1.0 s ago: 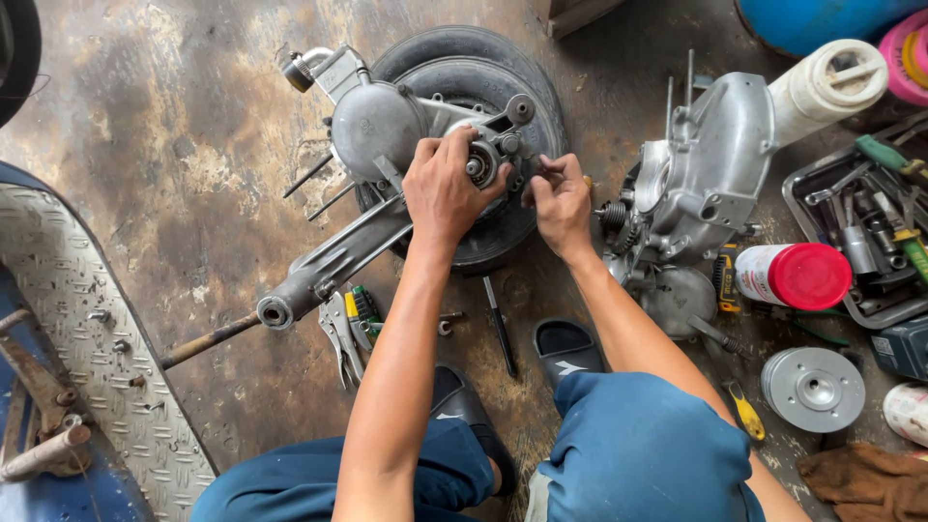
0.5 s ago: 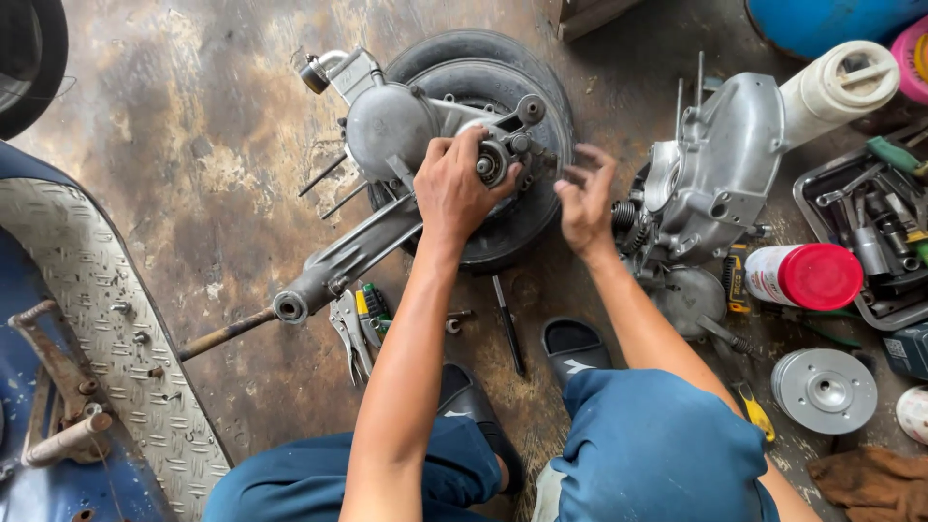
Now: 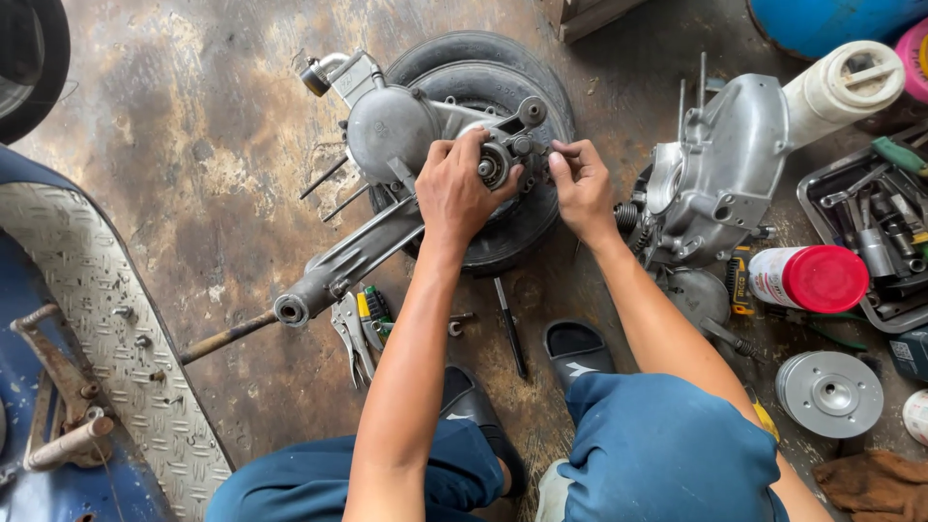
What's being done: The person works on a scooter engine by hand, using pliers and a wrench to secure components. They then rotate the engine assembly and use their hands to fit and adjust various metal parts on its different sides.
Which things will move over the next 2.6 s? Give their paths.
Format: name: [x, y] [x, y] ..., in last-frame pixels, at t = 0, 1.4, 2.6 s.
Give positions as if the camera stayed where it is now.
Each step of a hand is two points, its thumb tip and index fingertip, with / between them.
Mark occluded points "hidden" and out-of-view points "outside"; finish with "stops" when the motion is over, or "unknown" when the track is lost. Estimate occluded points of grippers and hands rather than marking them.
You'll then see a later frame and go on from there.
left hand: [516, 169]/[483, 133] [437, 193]/[419, 179] [482, 184]/[489, 183]
right hand: [553, 155]/[549, 146] [538, 181]/[555, 151] [560, 208]/[569, 179]

